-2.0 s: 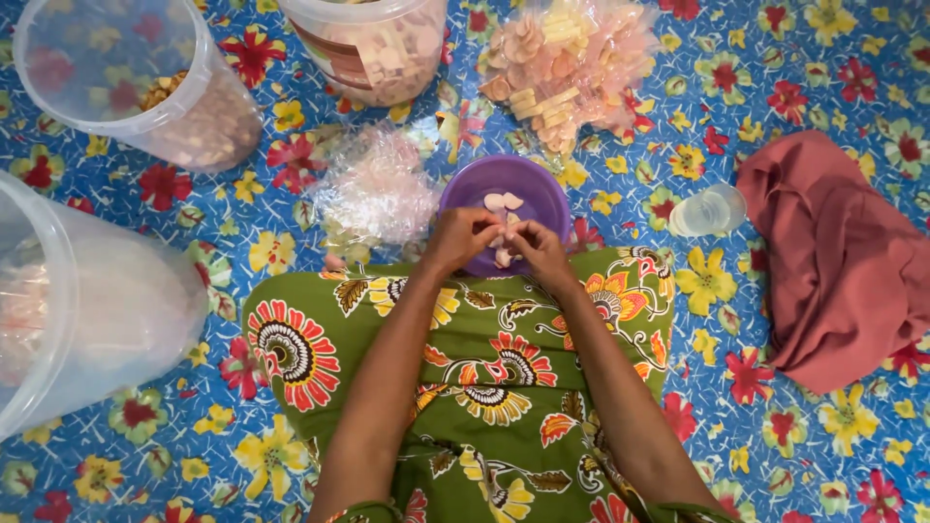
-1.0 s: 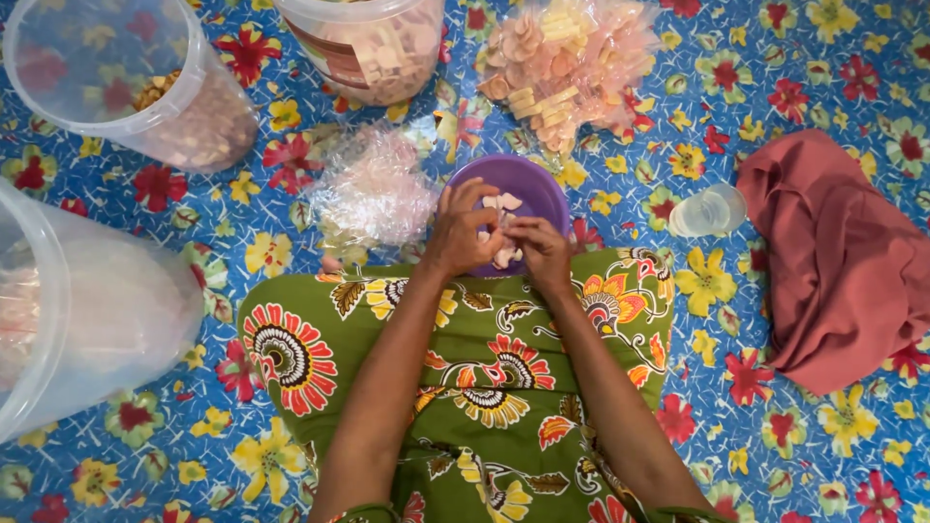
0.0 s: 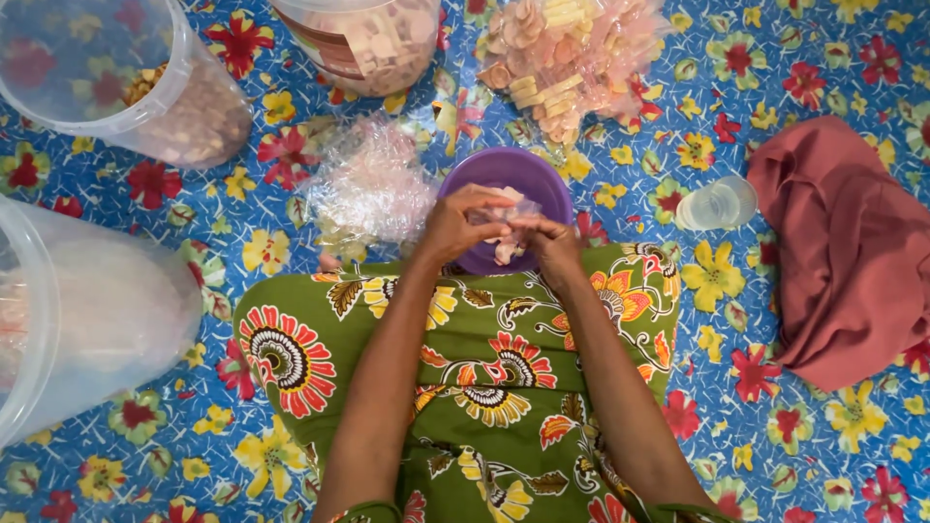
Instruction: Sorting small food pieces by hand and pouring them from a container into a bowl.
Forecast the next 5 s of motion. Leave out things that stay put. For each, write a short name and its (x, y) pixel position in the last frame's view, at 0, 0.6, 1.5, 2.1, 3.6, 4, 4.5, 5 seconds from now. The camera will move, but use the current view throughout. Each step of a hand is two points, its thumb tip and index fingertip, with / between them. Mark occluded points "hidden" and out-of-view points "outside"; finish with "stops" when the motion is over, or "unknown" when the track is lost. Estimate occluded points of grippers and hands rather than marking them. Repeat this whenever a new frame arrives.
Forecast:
small clear plastic bag: (506, 212) (497, 200) (495, 211) (493, 207) (479, 191) (491, 195) (486, 201) (489, 205)
round peach cracker: hidden (514, 219) (516, 217) (503, 212) (468, 201) hidden hidden hidden
pale yellow cracker: hidden hidden hidden hidden (506, 225) (520, 209) (509, 210) (490, 211)
left hand: (507, 237)/(508, 205) (486, 210)/(487, 198) (488, 220)/(490, 204) (495, 225)/(497, 202) (475, 206)/(480, 187) (482, 211)/(489, 193) (493, 220)/(500, 198) (499, 226)/(503, 193)
right hand: (522, 232)/(515, 220) (528, 224)/(525, 212) (520, 222)/(530, 209) (527, 216)/(520, 208) (513, 237)/(508, 224) (524, 221)/(535, 199) (521, 217)/(528, 205) (512, 218)/(521, 204)

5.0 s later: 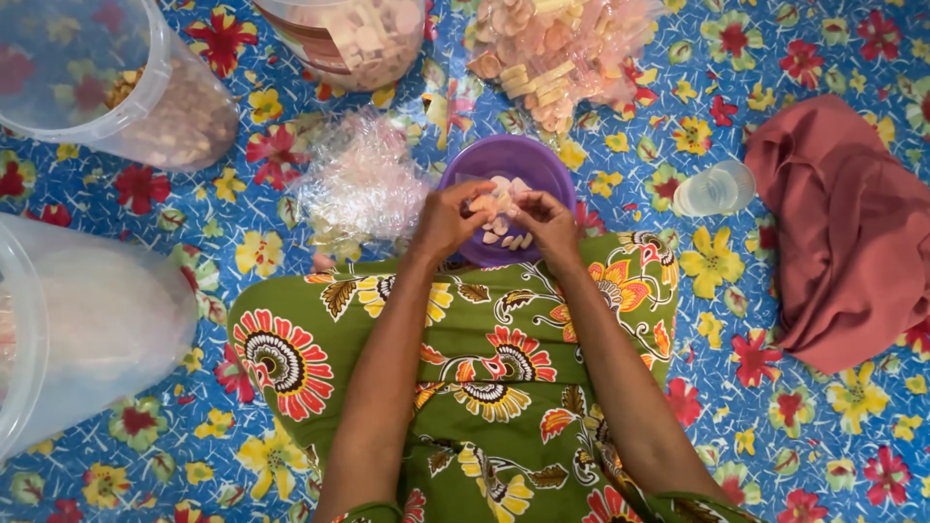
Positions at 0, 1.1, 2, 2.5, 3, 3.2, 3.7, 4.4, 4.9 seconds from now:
small clear plastic bag: (482, 199) (473, 172) (481, 179) (485, 187) (491, 197) (491, 197) (494, 202) (497, 210) (493, 219)
pale yellow cracker: (484, 205) (463, 183) (469, 185) (476, 194) hidden hidden hidden hidden hidden
round pale pink cracker: hidden (499, 187) (508, 194) (512, 198) (504, 204) (503, 204) (498, 207) (495, 209) (489, 221)
left hand: (494, 220)/(496, 187) (465, 192)/(465, 165) (474, 193)/(477, 166) (479, 201)/(483, 175) (485, 216)/(482, 164) (487, 217)/(481, 165) (492, 224)/(497, 178) (495, 208)/(493, 183) (494, 203)/(494, 194)
right hand: (507, 211)/(516, 196) (529, 205)/(532, 193) (508, 211)/(505, 196) (526, 205)/(524, 190) (515, 208)/(518, 197) (510, 214)/(519, 197) (510, 210)/(518, 194) (513, 205)/(522, 187) (506, 209)/(516, 191)

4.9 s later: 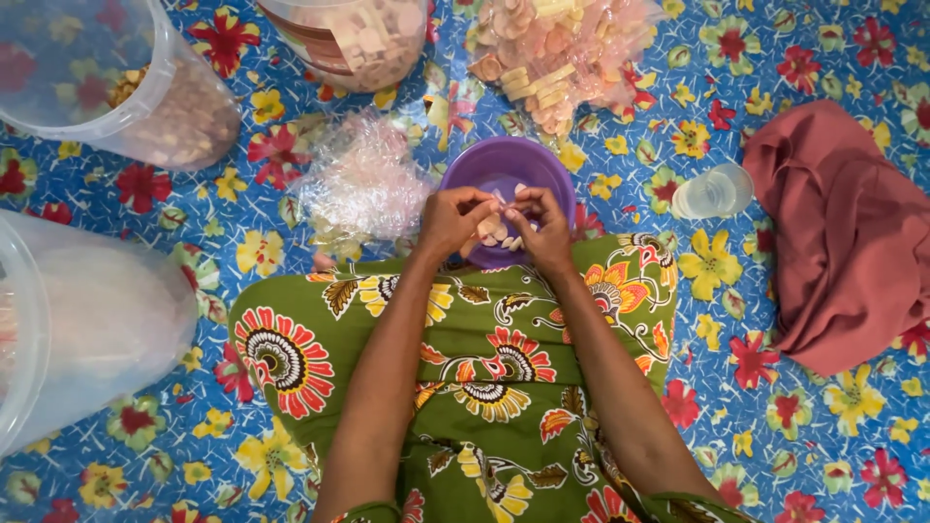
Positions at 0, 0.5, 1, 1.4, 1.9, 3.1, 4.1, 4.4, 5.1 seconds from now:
small clear plastic bag: (493, 222) (492, 230) (489, 225) (487, 220) (526, 160) hidden hidden hidden hidden
small clear plastic pouch: hidden hidden hidden hidden hidden hidden (366, 193) (407, 187) (487, 209)
empty clear plastic bag: hidden hidden hidden hidden hidden hidden hidden (402, 187) (481, 213)
left hand: (494, 206)/(494, 197) (498, 219)/(498, 210) (489, 208)/(490, 209) (482, 202)/(485, 212) (447, 157)/(440, 140) (393, 200)/(373, 175) (363, 206)/(364, 194) (393, 196)/(392, 187) (473, 221)/(476, 213)
right hand: (506, 212)/(516, 195) (498, 221)/(499, 219) (499, 224)/(500, 228) (501, 223)/(504, 226) (539, 170)/(537, 170) (525, 208)/(523, 197) (519, 213)/(519, 203) (517, 215)/(515, 202) (504, 229)/(505, 213)

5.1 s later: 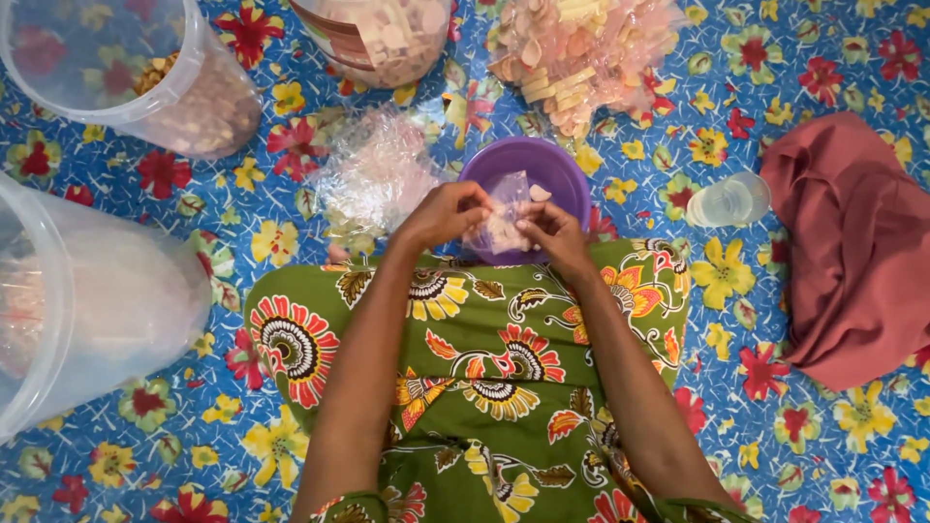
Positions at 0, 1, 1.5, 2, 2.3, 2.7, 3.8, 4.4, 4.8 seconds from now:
small clear plastic pouch: (503, 208) (518, 202) (529, 209) (508, 213) (504, 187) (513, 190) (516, 214) (508, 216) (514, 204)
empty clear plastic bag: (497, 212) (483, 199) (366, 162) hidden hidden hidden hidden hidden hidden
left hand: (488, 219)/(492, 212) (471, 194)/(471, 195) (400, 189)/(382, 157) (485, 209)/(497, 185) (477, 188)/(473, 161) (490, 185)/(491, 169) (508, 218)/(503, 217) (513, 221)/(508, 211) (518, 225)/(518, 191)
right hand: (519, 228)/(520, 212) (543, 207)/(541, 206) (552, 205)/(552, 214) (517, 225)/(515, 214) (527, 215)/(527, 209) (533, 209)/(533, 209) (518, 219)/(522, 220) (528, 224)/(518, 224) (533, 225)/(526, 222)

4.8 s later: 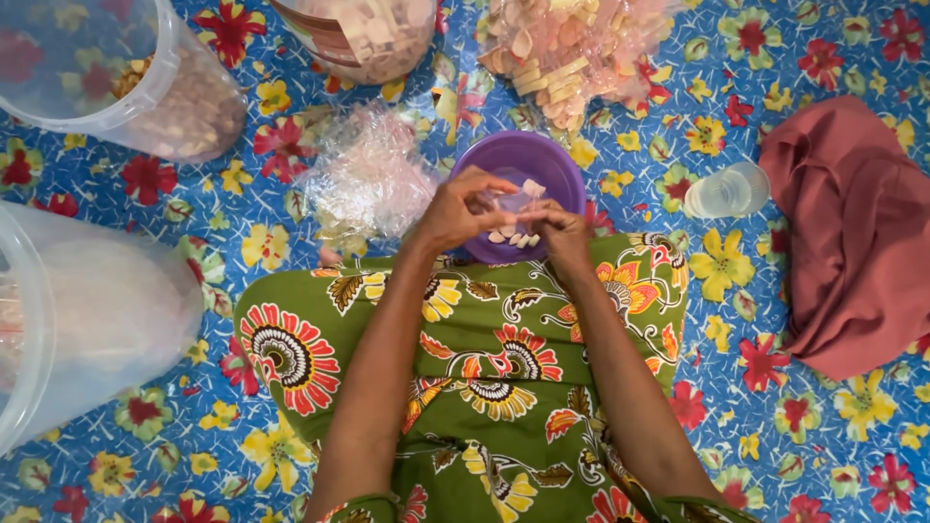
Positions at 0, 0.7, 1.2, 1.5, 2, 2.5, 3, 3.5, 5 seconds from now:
small clear plastic pouch: (507, 202) (494, 194) (495, 200) (496, 203) (497, 210) (495, 195) (485, 191) (488, 195) (493, 204)
small pink cracker: (507, 230) (513, 217) (517, 209) (515, 209) (506, 211) (488, 199) hidden hidden hidden
oval pink cracker: (490, 221) (490, 221) (490, 221) (490, 221) (490, 221) (490, 221) (493, 221) (506, 204) (499, 205)
left hand: (512, 223)/(511, 189) (497, 209)/(498, 184) (491, 214)/(496, 191) (490, 221)/(497, 200) (499, 227)/(506, 203) (491, 206)/(498, 189) (484, 192)/(491, 179) (484, 198)/(491, 184) (500, 218)/(509, 185)
right hand: (527, 222)/(520, 220) (507, 232)/(509, 226) (518, 207)/(524, 201) (521, 209)/(528, 202) (520, 207)/(520, 200) (517, 209)/(524, 188) (494, 235)/(496, 223) (519, 204)/(515, 199) (515, 203)/(514, 195)

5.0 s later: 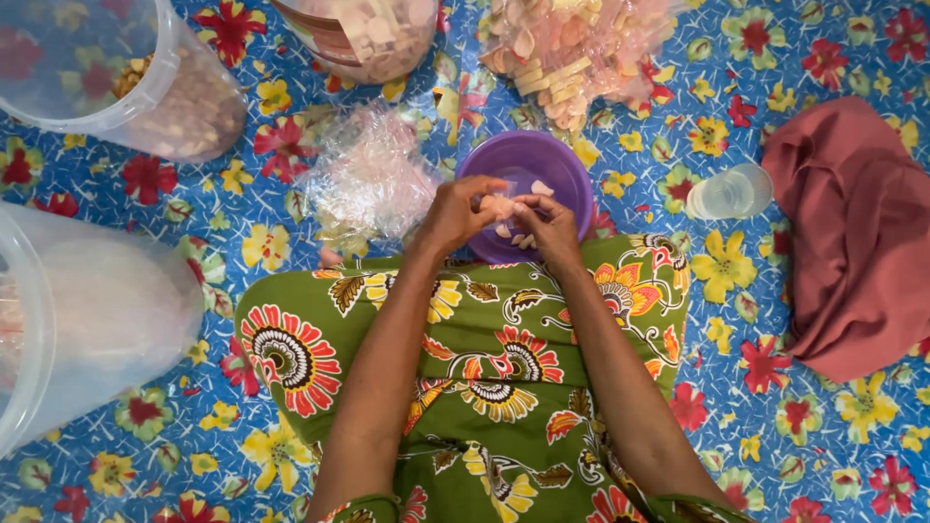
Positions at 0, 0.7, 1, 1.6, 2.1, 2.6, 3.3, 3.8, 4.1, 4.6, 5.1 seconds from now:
half-moon pink cracker: (541, 187) (541, 187) (541, 187) (526, 199) (519, 205) (516, 207) (507, 203) (501, 204) (495, 199) (485, 191) (490, 192)
small pale cracker piece: (503, 231) (503, 231) (503, 231) (503, 231) (503, 231) (503, 231) (503, 231) (503, 231) (503, 231) (502, 227) (519, 200)
left hand: (502, 219)/(510, 187) (500, 215)/(510, 190) (493, 205)/(504, 181) (493, 204)/(502, 182) (496, 210)/(503, 186) (496, 216)/(506, 193) (499, 219)/(510, 190) (508, 220)/(518, 184) (506, 214)/(514, 183) (491, 199)/(491, 169) (496, 200)/(499, 169)
right hand: (516, 204)/(515, 196) (512, 205)/(514, 202) (569, 180)/(565, 168) (527, 211)/(528, 201) (529, 208)/(525, 196) (525, 210)/(521, 199) (521, 208)/(521, 194) (518, 206)/(524, 199) (520, 205)/(524, 199) (499, 234)/(495, 222) (517, 200)/(527, 195)

